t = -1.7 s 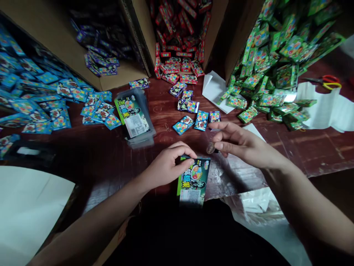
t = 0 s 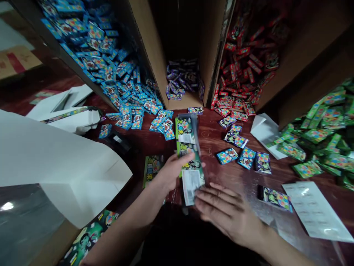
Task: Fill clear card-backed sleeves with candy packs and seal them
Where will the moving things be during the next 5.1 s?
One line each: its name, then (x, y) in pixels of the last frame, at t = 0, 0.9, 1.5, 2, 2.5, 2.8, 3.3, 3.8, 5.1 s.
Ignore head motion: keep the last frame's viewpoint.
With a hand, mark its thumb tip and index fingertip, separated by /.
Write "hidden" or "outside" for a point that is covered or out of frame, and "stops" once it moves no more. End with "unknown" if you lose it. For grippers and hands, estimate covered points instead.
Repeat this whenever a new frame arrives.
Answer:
clear sleeve with green printed card: (191, 174) (227, 210) (210, 189) (216, 181) (225, 189) (238, 196) (238, 196) (238, 196) (229, 203)
blue candy pack: (227, 156) (227, 156) (227, 156) (227, 156) (226, 154) (226, 166) (242, 183) (244, 185) (241, 188)
purple candy pack: (275, 198) (275, 198) (275, 198) (266, 190) (277, 204) (277, 204) (271, 191) (269, 192) (273, 197)
left hand: (194, 154)/(197, 155) (236, 214)/(237, 199) (207, 181)/(204, 178) (212, 174)/(203, 170) (198, 191)/(202, 172) (226, 183)/(237, 157) (242, 200)/(255, 164) (240, 197)/(250, 166) (200, 203)/(221, 188)
right hand: (209, 214)/(199, 194) (256, 207)/(251, 201) (241, 168)/(239, 162) (268, 201)/(267, 178) (224, 161)/(234, 142) (252, 190)/(250, 152) (260, 201)/(264, 170) (255, 207)/(270, 170) (255, 222)/(272, 179)

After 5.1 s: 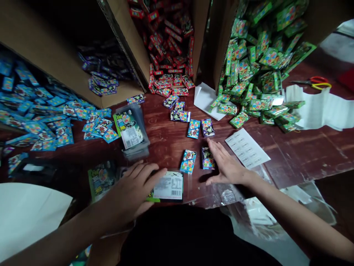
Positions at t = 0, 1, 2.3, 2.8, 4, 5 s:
clear sleeve with green printed card: (158, 185) (159, 183) (174, 165) (173, 167) (166, 164) (166, 164)
blue candy pack: (188, 162) (203, 164) hidden hidden hidden hidden
purple candy pack: (208, 158) (208, 169) (201, 159) (195, 161) hidden hidden
red candy pack: hidden hidden hidden hidden (197, 109) (210, 169)
green candy pack: hidden hidden hidden hidden (232, 131) (229, 168)
left hand: (153, 194)/(168, 171) (172, 165)/(171, 168) (180, 180)/(184, 154) (179, 181)/(180, 154) (197, 115)/(207, 96) (208, 182)/(215, 149)
right hand: (205, 184)/(208, 142) (203, 176)/(202, 151) (211, 173)/(202, 148) (201, 175)/(194, 153) (238, 128)/(227, 129) (228, 184)/(225, 157)

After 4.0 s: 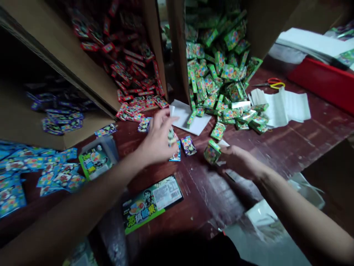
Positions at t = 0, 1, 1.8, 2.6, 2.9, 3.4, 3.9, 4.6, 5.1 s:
clear sleeve with green printed card: (152, 203) (152, 203) (152, 203) (158, 205) (162, 206) (168, 201) (180, 204) (175, 215) (174, 221)
red candy pack: (172, 137) (200, 200) (212, 184) (189, 198) (188, 202) hidden hidden hidden hidden
green candy pack: (212, 152) (219, 193) (225, 209) (201, 202) (198, 201) (196, 195) (184, 166) hidden hidden
left hand: (174, 143)/(179, 122) (201, 215)/(200, 176) (224, 192)/(200, 187) (169, 220)/(168, 188) (172, 221)/(174, 188) (177, 216)/(176, 185) (185, 188)/(167, 165) (161, 185)/(164, 180) (167, 189)/(168, 190)
right hand: (216, 150)/(207, 149) (222, 212)/(212, 182) (218, 218)/(223, 187) (196, 210)/(188, 184) (200, 223)/(189, 184) (202, 209)/(191, 186) (193, 179)/(188, 163) (183, 190)/(181, 182) (178, 187)/(182, 188)

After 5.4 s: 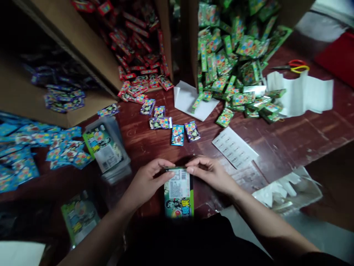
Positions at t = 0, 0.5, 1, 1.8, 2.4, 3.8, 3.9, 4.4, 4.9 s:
clear sleeve with green printed card: (179, 194) (190, 195) (189, 187) (189, 187) (189, 187) (189, 187) (189, 187) (177, 198) (166, 214)
white sticker sheet: (235, 148) (235, 148) (237, 148) (221, 154) (228, 156) (226, 149) (228, 150) (227, 154) (225, 159)
left hand: (175, 172)/(175, 167) (184, 168)/(183, 165) (222, 155)/(226, 133) (220, 141)/(215, 139) (221, 140)/(215, 146) (233, 165)/(235, 155) (233, 166)/(235, 156) (174, 166)/(177, 161) (172, 179)/(173, 170)
right hand: (189, 169)/(187, 169) (198, 170)/(197, 168) (243, 153)/(249, 147) (248, 144)/(244, 151) (247, 148)/(246, 156) (243, 148)/(242, 138) (241, 151)/(241, 137) (201, 160)/(200, 142) (178, 174)/(168, 152)

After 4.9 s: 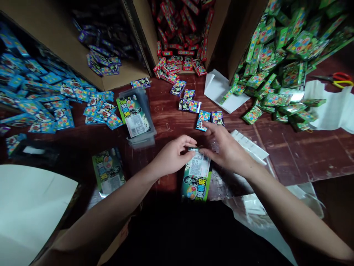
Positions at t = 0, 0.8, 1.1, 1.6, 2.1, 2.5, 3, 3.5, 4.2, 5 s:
clear sleeve with green printed card: (196, 176) (190, 143) (193, 174) (191, 177) (198, 178) (201, 179) (201, 180) (197, 184) (94, 183) (101, 184)
clear sleeve with green printed card: (133, 115) (133, 115) (133, 115) (133, 115) (133, 115) (133, 115) (133, 115) (133, 115) (133, 121) (182, 169)
left hand: (196, 154)/(198, 146) (173, 154)/(164, 139) (183, 160)/(177, 149) (183, 155)/(180, 150) (193, 153)/(192, 154) (197, 160)/(196, 156) (198, 158)/(202, 156) (195, 160)/(199, 157) (117, 169)/(94, 158) (192, 173)/(193, 169)
right hand: (203, 151)/(200, 128) (218, 140)/(234, 123) (206, 153)/(223, 128) (206, 155)/(217, 132) (207, 153)/(217, 125) (215, 155)/(221, 128) (216, 164)/(214, 160) (207, 163)/(203, 158) (146, 148)/(134, 145) (198, 157)/(202, 155)

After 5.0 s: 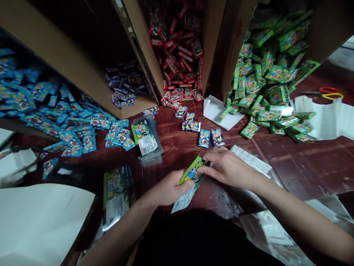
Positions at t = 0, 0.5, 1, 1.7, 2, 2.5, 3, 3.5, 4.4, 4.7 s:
clear sleeve with green printed card: (188, 183) (183, 174) (186, 174) (178, 172) (181, 174) (174, 171) (172, 180) (175, 187) stops
blue candy pack: (204, 138) (204, 138) (204, 138) (204, 138) (204, 138) (204, 138) (204, 138) (203, 139) (198, 163) (199, 168)
purple candy pack: (218, 137) (218, 137) (218, 137) (218, 137) (218, 137) (218, 137) (218, 137) (214, 141) (221, 177) (212, 168)
left hand: (196, 186)/(198, 183) (190, 169)/(189, 167) (193, 169)/(188, 165) (179, 166)/(175, 165) (176, 166)/(176, 165) (170, 166)/(168, 162) (170, 176)/(166, 169) (194, 159)/(202, 141) (197, 179)/(210, 150) (200, 178)/(209, 150)
right hand: (200, 171)/(204, 168) (196, 167)/(196, 161) (191, 162)/(196, 145) (181, 165)/(181, 166) (187, 163)/(187, 168) (184, 177)/(187, 173) (197, 159)/(197, 143) (214, 143)/(211, 137) (230, 192)/(212, 170) (208, 182)/(214, 148)

